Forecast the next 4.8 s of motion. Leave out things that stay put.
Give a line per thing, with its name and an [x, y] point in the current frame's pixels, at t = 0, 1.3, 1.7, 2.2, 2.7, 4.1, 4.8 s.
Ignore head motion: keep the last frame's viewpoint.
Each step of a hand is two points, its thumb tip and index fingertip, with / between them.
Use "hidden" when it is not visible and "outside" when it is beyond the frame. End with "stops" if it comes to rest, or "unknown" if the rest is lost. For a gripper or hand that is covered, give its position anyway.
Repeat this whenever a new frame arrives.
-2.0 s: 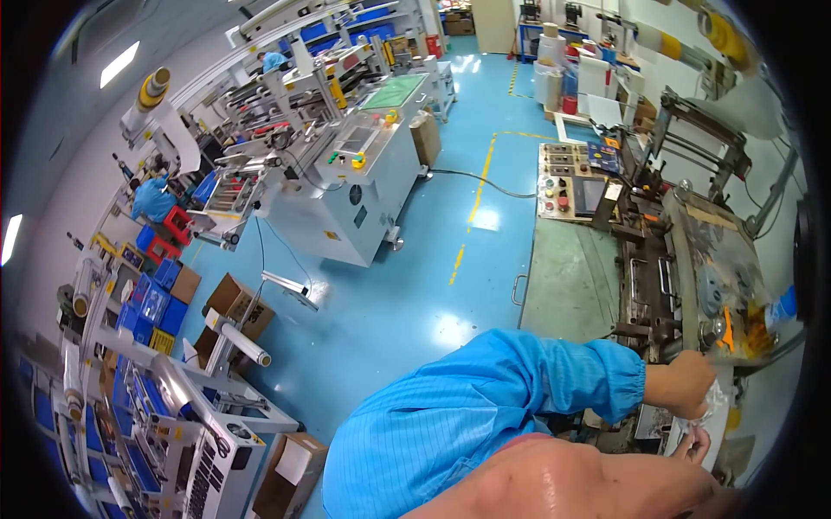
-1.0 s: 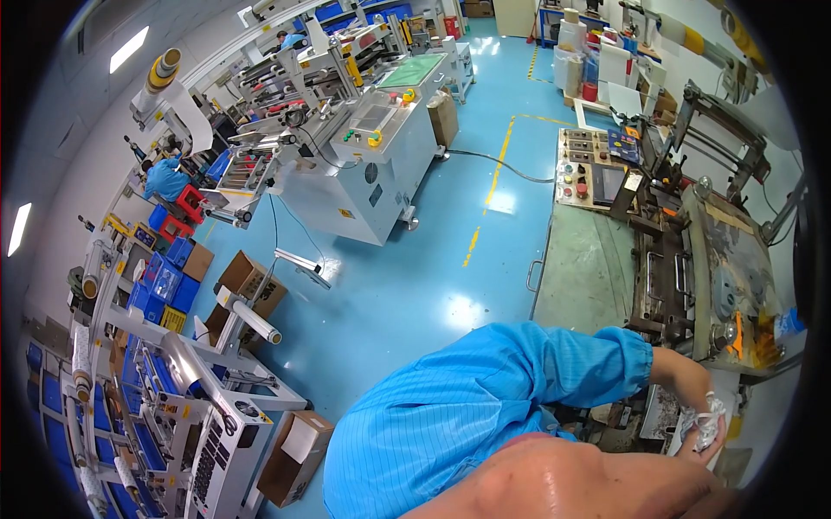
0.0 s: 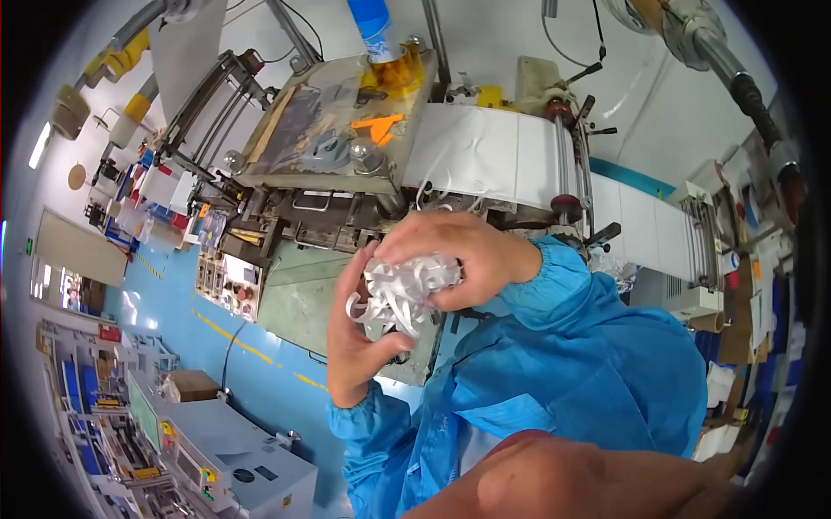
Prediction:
ball of white trim strips: [405, 288] [392, 219] [380, 253] [240, 322] [261, 246] [462, 210] [388, 325]
left hand: [411, 342]/[365, 255] [420, 261]/[377, 210] [366, 290]/[356, 235] [234, 347]/[237, 260] [289, 282]/[217, 248] [477, 268]/[442, 225] [392, 333]/[331, 286]
right hand: [431, 298]/[389, 253] [332, 300]/[311, 251] [430, 216]/[420, 194] [378, 212]/[381, 204] [406, 249]/[403, 235] [459, 170]/[438, 153] [405, 231]/[387, 220]

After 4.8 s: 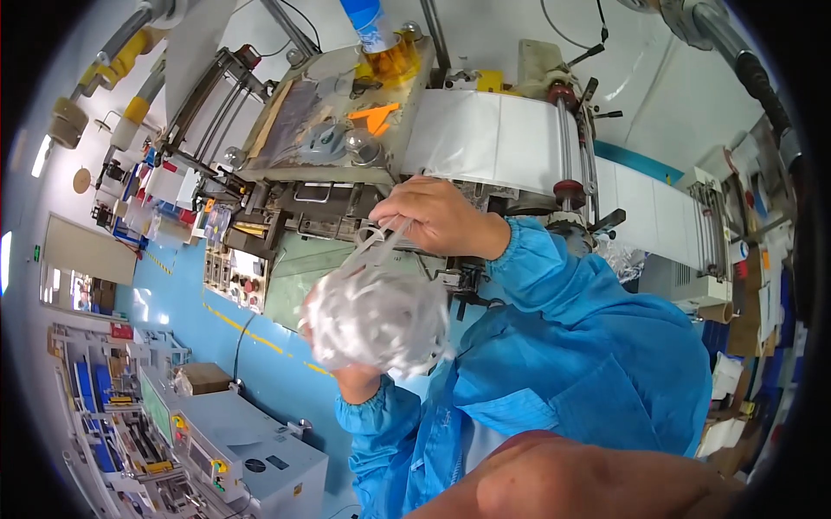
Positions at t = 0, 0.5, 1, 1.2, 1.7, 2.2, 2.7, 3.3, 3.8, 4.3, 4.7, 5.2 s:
ball of white trim strips: [379, 320] [307, 364] [366, 238] [348, 248] [329, 258] [287, 255] [162, 329] [403, 342] [380, 276] [368, 279] [356, 287] [279, 360]
left hand: [382, 329]/[323, 283] [265, 333]/[259, 294] [394, 289]/[334, 259] [394, 278]/[316, 232] [371, 288]/[293, 243] [347, 292]/[254, 234] [241, 340]/[144, 349] [392, 364]/[388, 307] [363, 311]/[339, 262] [348, 315]/[329, 265] [321, 324]/[324, 271] [264, 354]/[241, 299]
right hand: [397, 223]/[377, 213] [407, 245]/[390, 236] [476, 199]/[466, 185] [479, 170]/[475, 158] [437, 165]/[438, 155] [429, 173]/[435, 156] [421, 167]/[413, 160] [430, 228]/[418, 223] [434, 241]/[426, 225] [443, 219]/[430, 208] [436, 206]/[425, 198] [391, 230]/[383, 222]

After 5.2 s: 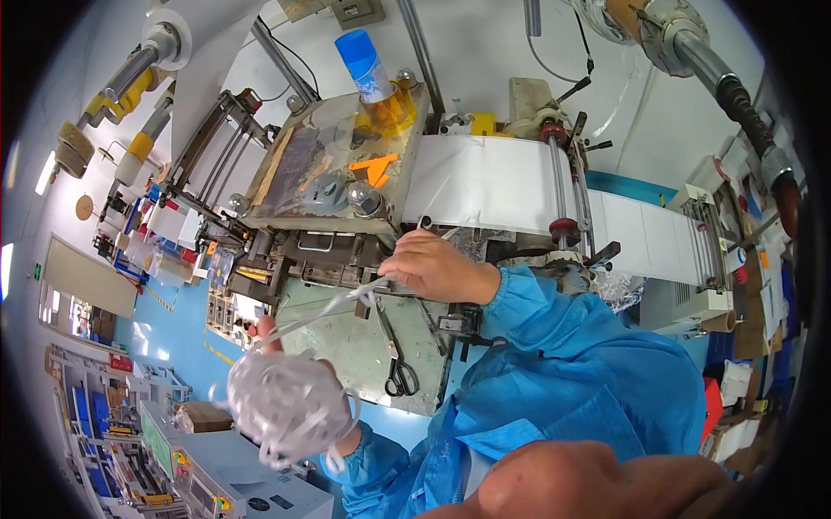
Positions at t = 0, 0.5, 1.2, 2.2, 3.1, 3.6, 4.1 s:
ball of white trim strips: [288, 404] [248, 370] [459, 349] [431, 286] [407, 348] [394, 321] [376, 349]
left hand: [274, 398]/[250, 344] [272, 393]/[213, 365] [426, 342]/[440, 315] [404, 338]/[369, 303] [437, 380]/[390, 324] [417, 395]/[370, 323] [407, 399]/[345, 322]
right hand: [395, 278]/[387, 271] [412, 308]/[401, 297] [481, 305]/[454, 295] [460, 302]/[434, 249] [446, 396]/[364, 300] [389, 289]/[354, 263] [409, 238]/[387, 220]

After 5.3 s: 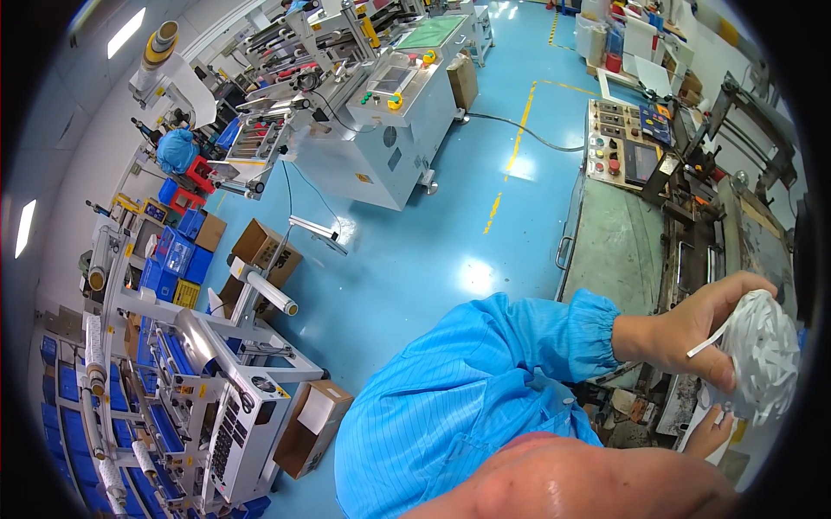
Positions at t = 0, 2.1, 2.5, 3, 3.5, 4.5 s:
ball of white trim strips: [758, 357] [715, 388] [746, 377] [769, 344] [685, 402] [689, 433]
left hand: [723, 395]/[771, 284] [714, 377]/[729, 362] [737, 366]/[758, 336] [758, 375]/[781, 283] [686, 415]/[688, 371] [663, 450]/[718, 388]
right hand: [719, 405]/[723, 401] [700, 409]/[706, 399] [703, 398]/[725, 386] [712, 389]/[716, 387] [711, 414]/[718, 400] [692, 421]/[708, 406]

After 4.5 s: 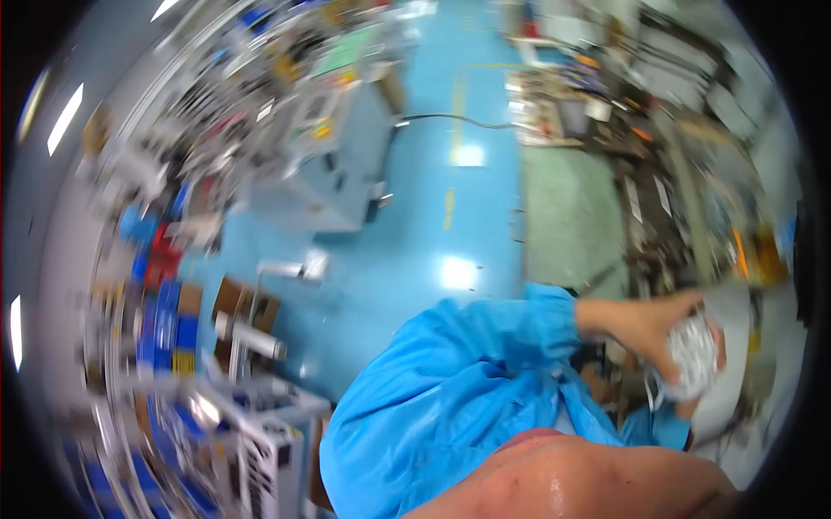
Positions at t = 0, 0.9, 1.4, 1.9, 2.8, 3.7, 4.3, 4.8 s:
ball of white trim strips: [689, 356] [613, 264] [647, 266] [704, 247] [728, 251] [685, 161] [617, 336] [627, 316]
left hand: [662, 383]/[702, 303] [622, 228]/[658, 237] [602, 256]/[635, 242] [670, 265]/[694, 208] [702, 277]/[708, 195] [681, 192]/[679, 126] [591, 353]/[626, 320] [631, 316]/[643, 290]
right hand: [690, 342]/[702, 321] [683, 286]/[692, 278] [658, 320]/[664, 318] [677, 318]/[676, 307] [695, 314]/[696, 309] [713, 314]/[714, 303] [655, 323]/[669, 314] [660, 365]/[708, 341]

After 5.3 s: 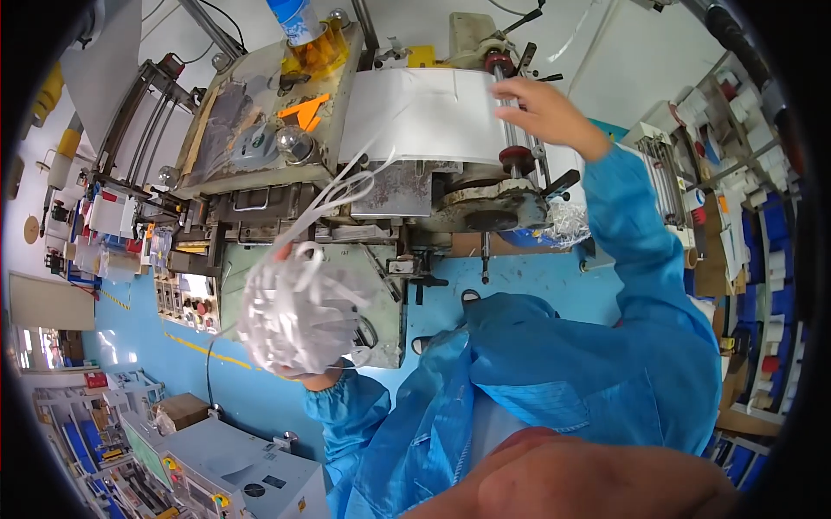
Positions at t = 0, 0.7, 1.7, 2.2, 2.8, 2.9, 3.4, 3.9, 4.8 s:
ball of white trim strips: [297, 315] [221, 299] [261, 154] [353, 227] [379, 193] [357, 209] [310, 274] [303, 254] [325, 217]
left hand: [271, 322]/[273, 268] [185, 273]/[196, 200] [305, 189]/[155, 161] [358, 188]/[347, 208] [332, 185]/[371, 163] [298, 202]/[329, 175] [295, 221]/[294, 186] [296, 237]/[265, 195] [255, 294]/[270, 221]
right hand: [502, 113]/[497, 88] [414, 54]/[404, 52] [450, 122]/[448, 114] [448, 107]/[446, 101] [438, 126]/[433, 119] [429, 123]/[424, 116] [432, 153]/[416, 143] [457, 189]/[449, 181] [433, 69]/[433, 68]

